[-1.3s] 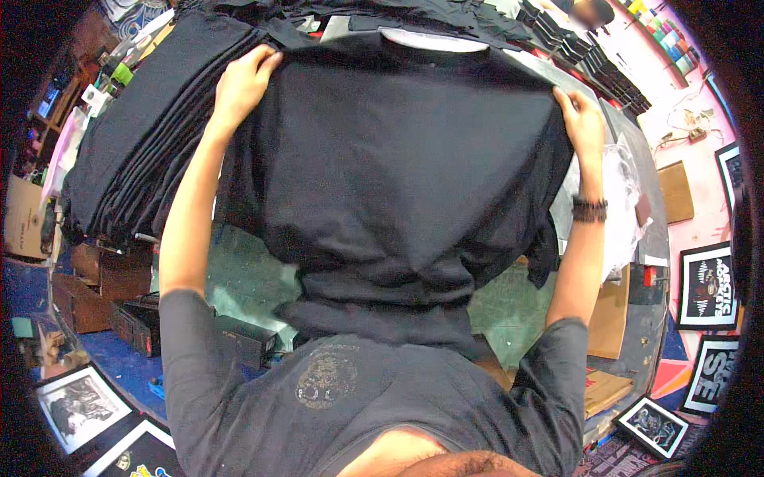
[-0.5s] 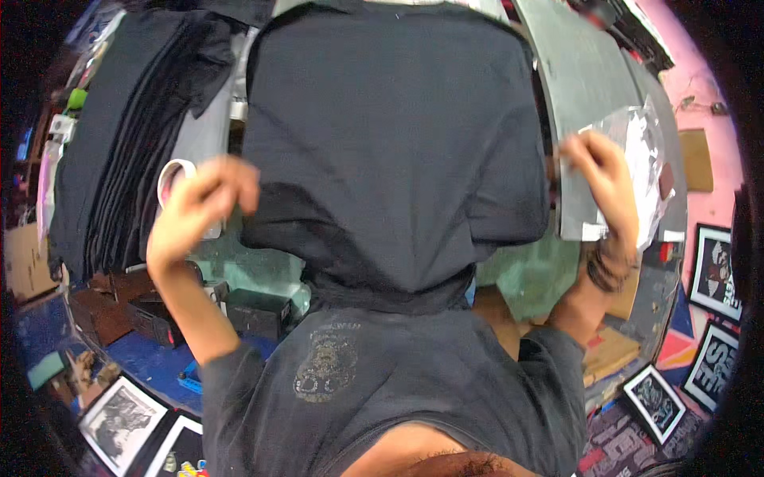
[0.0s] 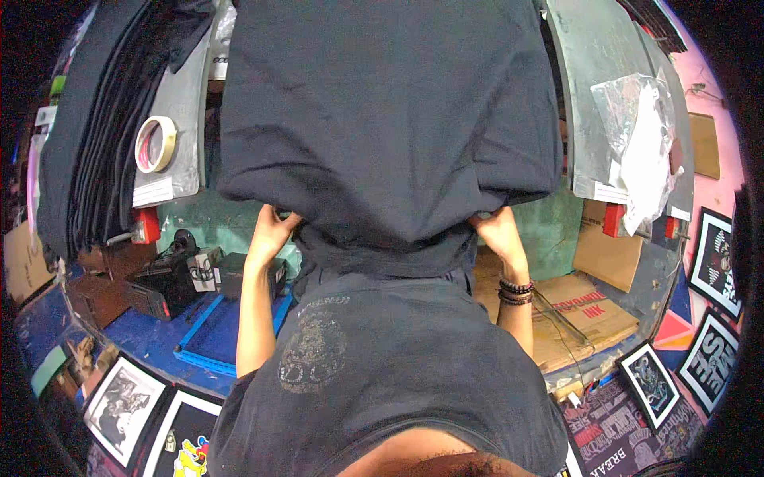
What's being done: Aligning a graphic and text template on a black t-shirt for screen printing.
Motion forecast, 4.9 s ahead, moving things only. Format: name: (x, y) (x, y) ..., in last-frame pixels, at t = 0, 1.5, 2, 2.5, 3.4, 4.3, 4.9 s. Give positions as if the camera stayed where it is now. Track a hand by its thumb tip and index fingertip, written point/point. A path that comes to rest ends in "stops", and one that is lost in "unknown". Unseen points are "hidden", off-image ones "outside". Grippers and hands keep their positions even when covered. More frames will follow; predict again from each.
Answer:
black t-shirt: (392, 101) (383, 98) (384, 111) (387, 113) (386, 124) (385, 113) (385, 113)
left hand: (298, 212)/(288, 206) (237, 232)/(242, 211) (236, 231)/(245, 227) (247, 284)/(231, 293) (243, 257)/(246, 253) (219, 28)/(224, 16) outside
right hand: (468, 210)/(471, 195) (532, 223)/(526, 205) (539, 240)/(532, 237) (532, 279)/(548, 284) (538, 251)/(533, 249) (509, 40)/(519, 20) (461, 1)/outside

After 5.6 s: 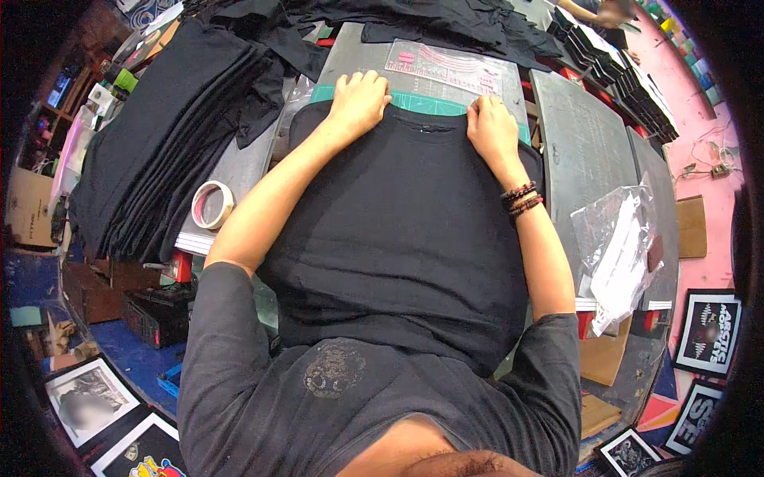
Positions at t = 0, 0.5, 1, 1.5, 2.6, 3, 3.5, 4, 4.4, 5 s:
left hand: (387, 98)/(382, 93) (408, 108)/(408, 101) (411, 110)/(410, 102) (423, 141)/(428, 121) (369, 122)/(360, 91) (374, 106)/(369, 87) (376, 114)/(373, 96) (386, 110)/(380, 85) (388, 105)/(388, 83) (359, 136)/(340, 100)
right hand: (469, 110)/(475, 106) (441, 115)/(447, 113) (442, 112)/(448, 108) (431, 141)/(446, 112) unknown

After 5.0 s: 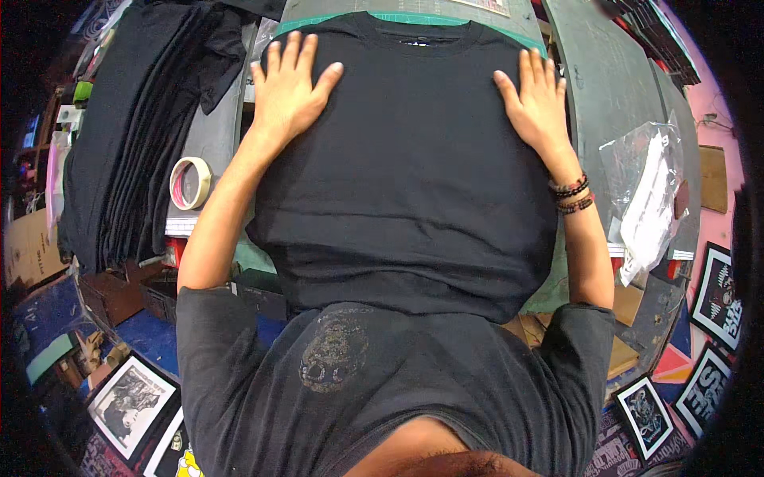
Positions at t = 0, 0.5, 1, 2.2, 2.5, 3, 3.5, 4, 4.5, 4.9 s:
clear alignment ruler with pink markings: (448, 2) (448, 2) outside (385, 48) (389, 49) (426, 63) (434, 65) (419, 61) (410, 60) (373, 66)
left hand: (337, 69)/(308, 34) (338, 85)/(310, 45) (368, 75)/(347, 36) (267, 34)/(275, 13) (327, 48)/(318, 32) (359, 102)/(314, 43) (347, 98)/(316, 44) (364, 102)/(318, 42) unknown
right hand: (496, 77)/(529, 50) (516, 61)/(541, 36) (442, 5)/outside (433, 96)/(420, 42) (438, 107)/(431, 45) (467, 105)/(517, 61) (464, 109)/(515, 63) (473, 107)/(518, 63) (473, 109)/(517, 63) (486, 106)/(521, 62)

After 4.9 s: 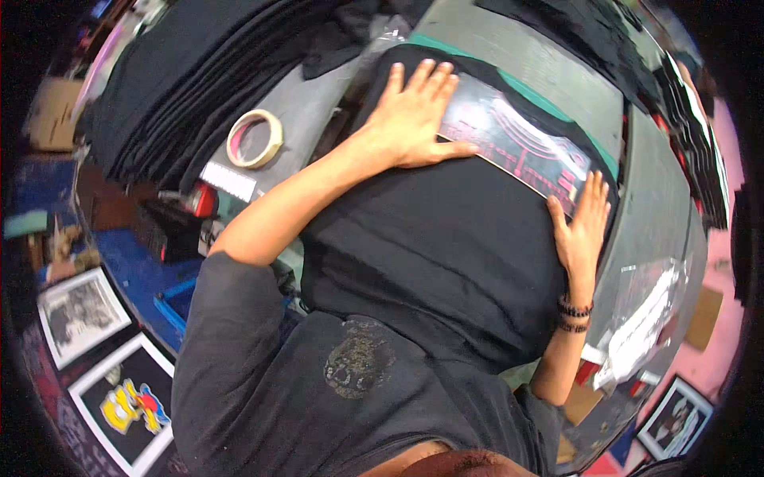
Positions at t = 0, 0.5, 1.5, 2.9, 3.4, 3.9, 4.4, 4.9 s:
left hand: (470, 149)/(449, 72) (481, 149)/(457, 72) (437, 128)/(432, 63) (436, 120)/(430, 60) (451, 132)/(438, 65) (463, 143)/(447, 69) unknown

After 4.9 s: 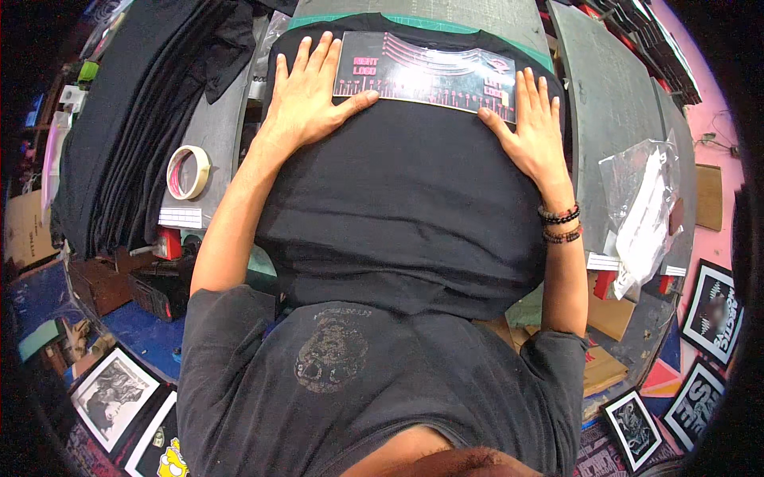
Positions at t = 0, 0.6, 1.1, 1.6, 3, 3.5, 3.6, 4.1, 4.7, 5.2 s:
white kenduricinta lettering transfer strip: hidden hidden hidden hidden hidden hidden hidden (638, 224) (712, 221) (551, 127)
left hand: (371, 98)/(331, 38) (369, 100)/(329, 41) (369, 102)/(328, 42) (366, 102)/(328, 43) (348, 93)/(324, 41) (339, 83)/(320, 39) (338, 83)/(319, 40) (341, 83)/(320, 39) (451, 99)/(471, 23) (567, 112)/(552, 88)

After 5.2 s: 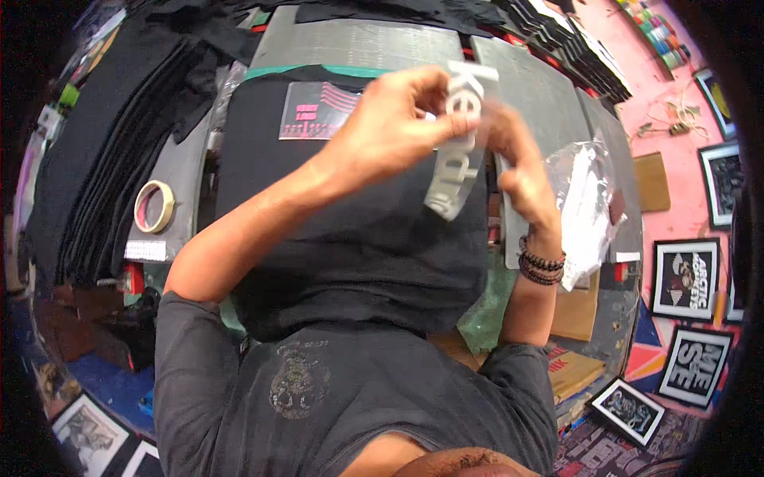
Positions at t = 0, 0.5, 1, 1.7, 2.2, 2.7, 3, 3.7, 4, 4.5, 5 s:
white kenduricinta lettering transfer strip: (461, 137) (354, 120) (358, 149) (360, 161) stops
left hand: (472, 122)/(459, 106) (273, 108)/(269, 111) (278, 156)/(267, 121) (278, 178)/(279, 153) (277, 177)/(278, 153) (280, 171)/(280, 150) stops
right hand: (489, 177)/(487, 106) (447, 161)/(450, 136) (443, 160)/(462, 135) (451, 166)/(472, 145) (452, 170)/(462, 164) (451, 172)/(459, 165) (451, 173)/(460, 165) (447, 177)/(457, 165) (443, 187)/(457, 161) stops

